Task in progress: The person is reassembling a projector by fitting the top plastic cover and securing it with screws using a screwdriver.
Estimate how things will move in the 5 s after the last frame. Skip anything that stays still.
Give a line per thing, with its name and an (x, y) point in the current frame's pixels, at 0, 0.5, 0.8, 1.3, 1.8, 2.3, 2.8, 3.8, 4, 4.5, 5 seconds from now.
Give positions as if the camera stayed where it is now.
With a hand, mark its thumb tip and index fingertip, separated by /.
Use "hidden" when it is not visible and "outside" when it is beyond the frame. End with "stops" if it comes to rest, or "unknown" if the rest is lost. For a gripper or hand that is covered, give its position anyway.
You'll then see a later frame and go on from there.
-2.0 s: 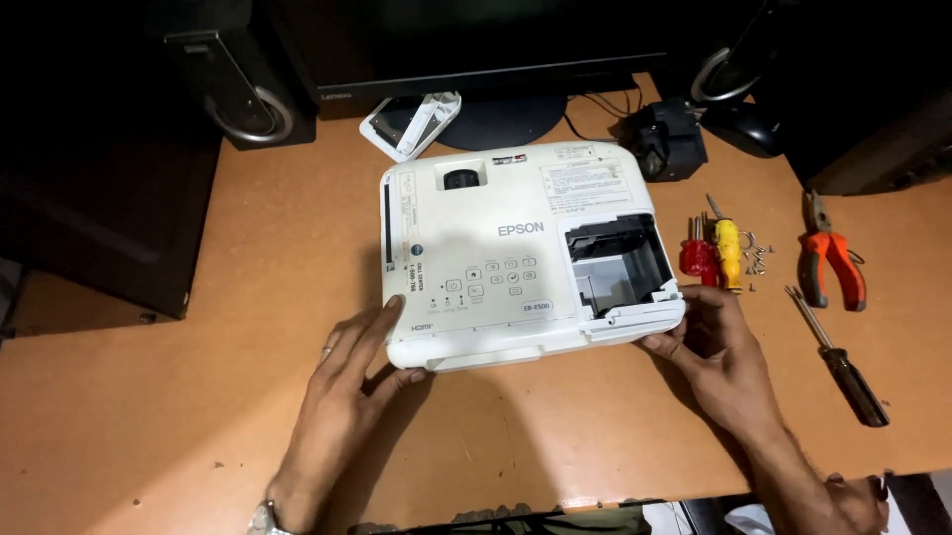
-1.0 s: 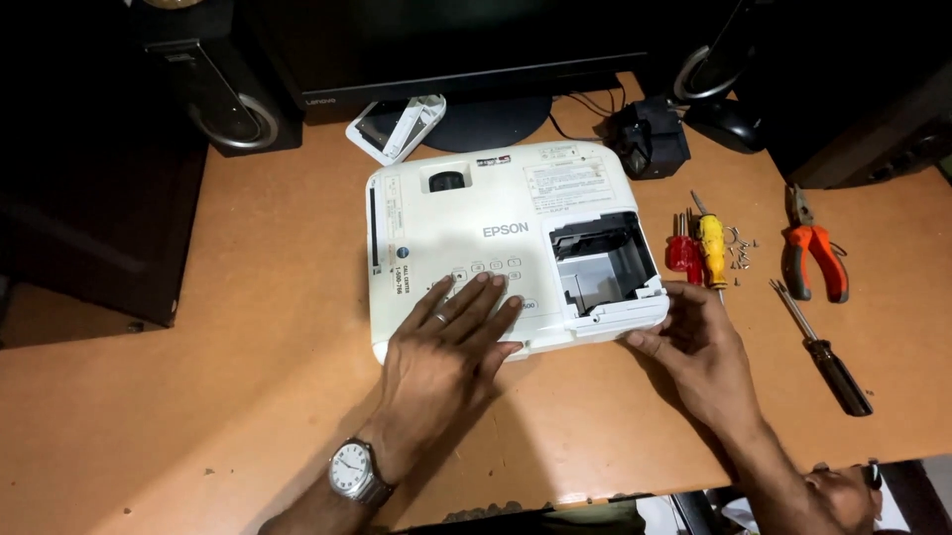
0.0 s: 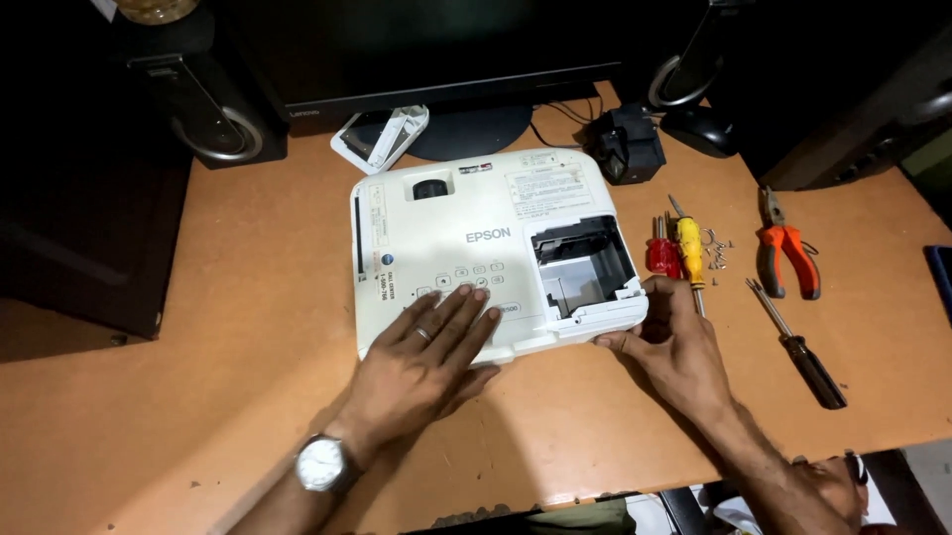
left hand: (496, 361)/(496, 313) (436, 375)/(427, 297) (425, 374)/(418, 295) (428, 372)/(424, 299) (438, 361)/(428, 299) (438, 357)/(426, 302) (545, 347)/(533, 282) (546, 341)/(534, 280) (544, 344)/(533, 282) (547, 347)/(532, 284) (553, 345)/(538, 283)
right hand: (603, 339)/(645, 291) (602, 336)/(647, 287) (606, 339)/(644, 289) (609, 336)/(646, 289) (609, 336)/(638, 285) (617, 334)/(639, 288) (601, 341)/(646, 273) (624, 357)/(655, 275) (604, 338)/(624, 276) (757, 290)/(753, 280) (691, 303)/(705, 311)

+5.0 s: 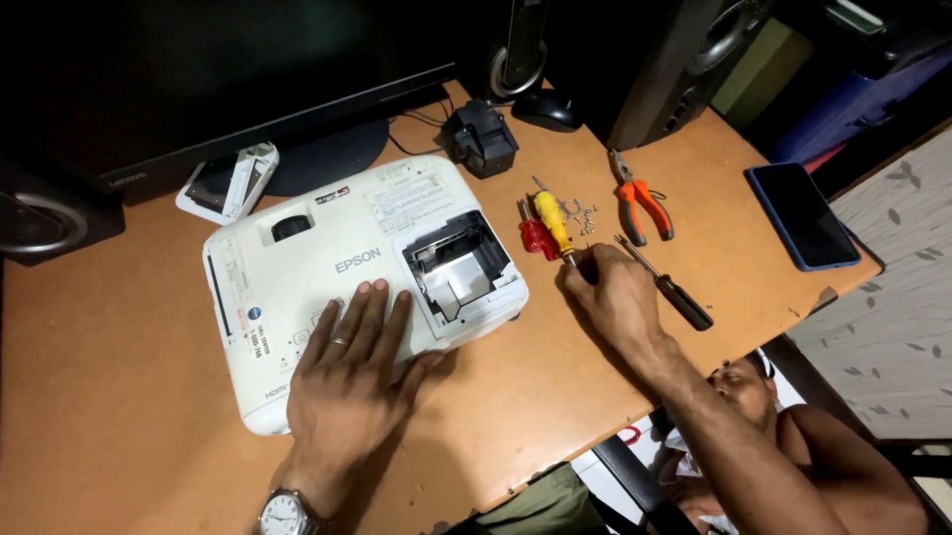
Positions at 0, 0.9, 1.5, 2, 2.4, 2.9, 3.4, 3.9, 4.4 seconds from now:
right hand: (570, 271)/(584, 275) (562, 266)/(564, 269) (636, 250)/(640, 241) (663, 259)/(663, 256) (664, 253)/(666, 248) (620, 235)/(622, 230) (583, 238)/(573, 227) (580, 246)/(579, 246) (586, 312)/(596, 311)

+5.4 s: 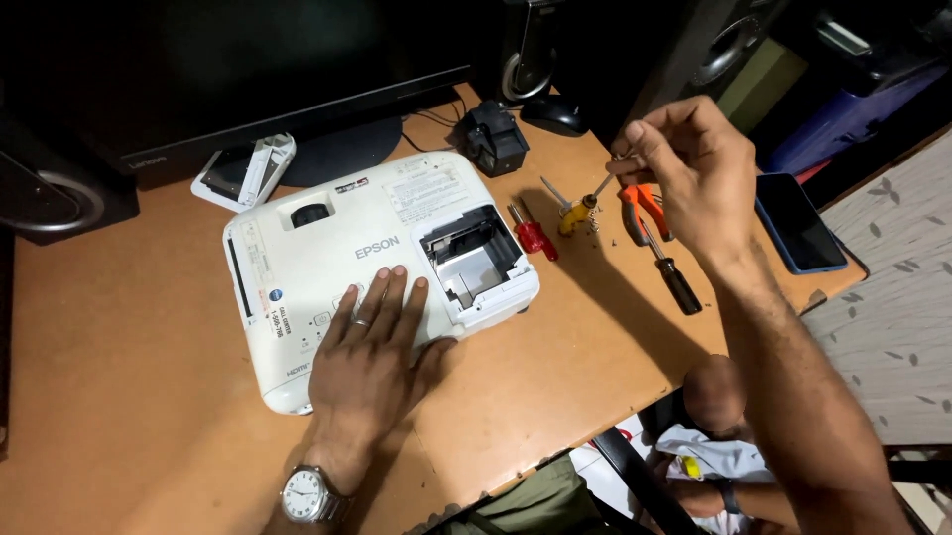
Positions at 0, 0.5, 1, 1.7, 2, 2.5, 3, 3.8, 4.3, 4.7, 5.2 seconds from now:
yellow-handled screwdriver: (593, 198) (590, 193) (588, 180) (600, 399) (598, 405) (599, 406) (594, 402) (605, 398) (606, 395) (643, 351) (636, 305)
small silver screw: hidden hidden (625, 92) (547, 288) (537, 295) (532, 294) (533, 294) (535, 294) (535, 294) hidden hidden
left hand: (451, 336)/(420, 281) (449, 334)/(421, 280) (449, 335)/(421, 279) (448, 334)/(421, 279) (449, 334)/(422, 278) (450, 336)/(422, 279) (452, 335)/(423, 279) (452, 330)/(426, 280) (454, 332)/(429, 278) (455, 335)/(442, 281) (461, 342)/(456, 288)
right hand: (633, 128)/(644, 135) (627, 120)/(637, 125) (589, 161)/(593, 157) (578, 367)/(571, 350) (571, 368)/(566, 355) (568, 360)/(561, 353) (560, 354)/(560, 357) (553, 336)/(558, 343) (556, 325)/(557, 338) (656, 293)/(636, 294) (676, 276)/(653, 272)

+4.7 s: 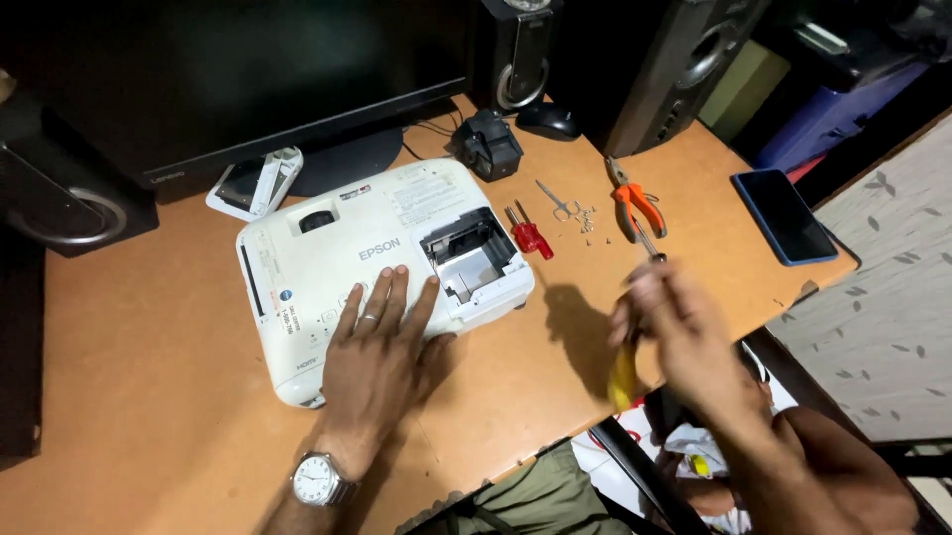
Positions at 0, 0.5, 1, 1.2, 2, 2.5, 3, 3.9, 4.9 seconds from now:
yellow-handled screwdriver: (631, 342) (623, 299) (624, 305) (611, 358) (600, 392) (595, 384) (592, 386) (591, 388) (579, 392)
left hand: (452, 331)/(438, 280) (457, 337)/(451, 287) (462, 357)/(487, 285) (457, 344)/(486, 277) (514, 304)/(490, 280) (508, 305)/(487, 295) stops
right hand: (639, 285)/(622, 287) (656, 268)/(636, 266) (606, 312)/(607, 295) (617, 380)/(617, 345) (601, 413)/(597, 377) (603, 409)/(595, 376) (589, 401)/(596, 392) (580, 392)/(594, 414) (585, 377)/(565, 411)

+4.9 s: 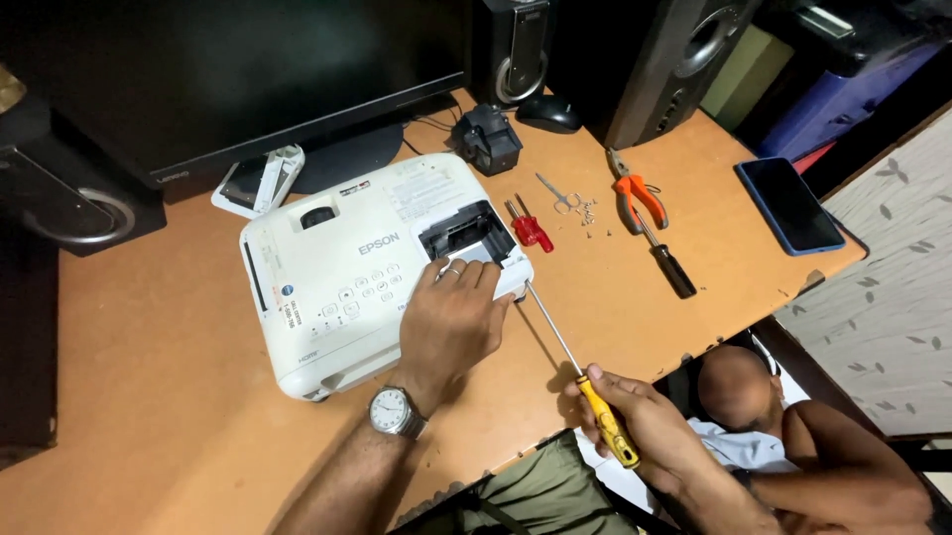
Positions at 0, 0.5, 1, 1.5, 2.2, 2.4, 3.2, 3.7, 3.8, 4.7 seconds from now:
right hand: (589, 366)/(570, 399) (587, 370)/(562, 379) (583, 375)/(583, 389) (580, 380)/(575, 390) (582, 364)/(546, 362) (574, 386)/(566, 375) (570, 378)/(568, 342) (575, 364)/(546, 349) (575, 359)/(543, 348) (558, 330)/(551, 336)

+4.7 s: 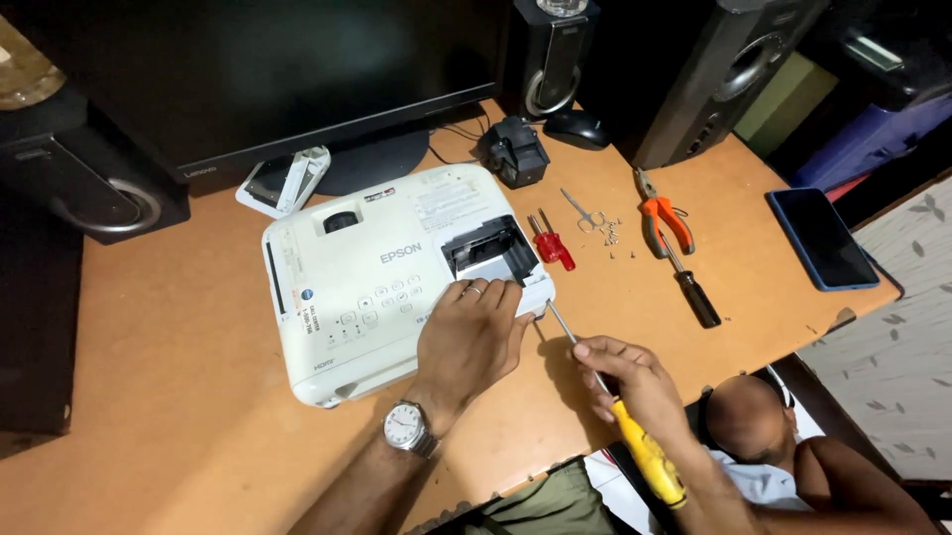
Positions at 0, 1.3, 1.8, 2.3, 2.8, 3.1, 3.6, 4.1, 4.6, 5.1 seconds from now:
white Epson projector: (406, 279) (408, 273) (408, 273) (408, 273) (408, 273) (408, 273) (410, 272) (404, 271) (404, 274) (395, 299)
yellow-handled screwdriver: (616, 403) (655, 275) (654, 277) (561, 357) (554, 365) (589, 323) (567, 317) (562, 311) (572, 318) (558, 324)
left hand: (527, 313)/(507, 311) (338, 324)/(361, 306) (377, 331)/(379, 327) (494, 331)/(491, 308) (436, 335)/(449, 326) (227, 324)/(232, 315) (250, 314)/(263, 312) (245, 307)/(260, 306) (243, 316)/(250, 314) (348, 334)/(344, 321)
right hand: (578, 353)/(570, 357) (617, 234)/(631, 243) (612, 231)/(617, 238) (500, 304)/(502, 308) (510, 291)/(512, 307) (542, 257)/(552, 258) (527, 254)/(527, 272) (523, 252)/(522, 268) (558, 238)/(544, 258) (575, 288)/(544, 289)

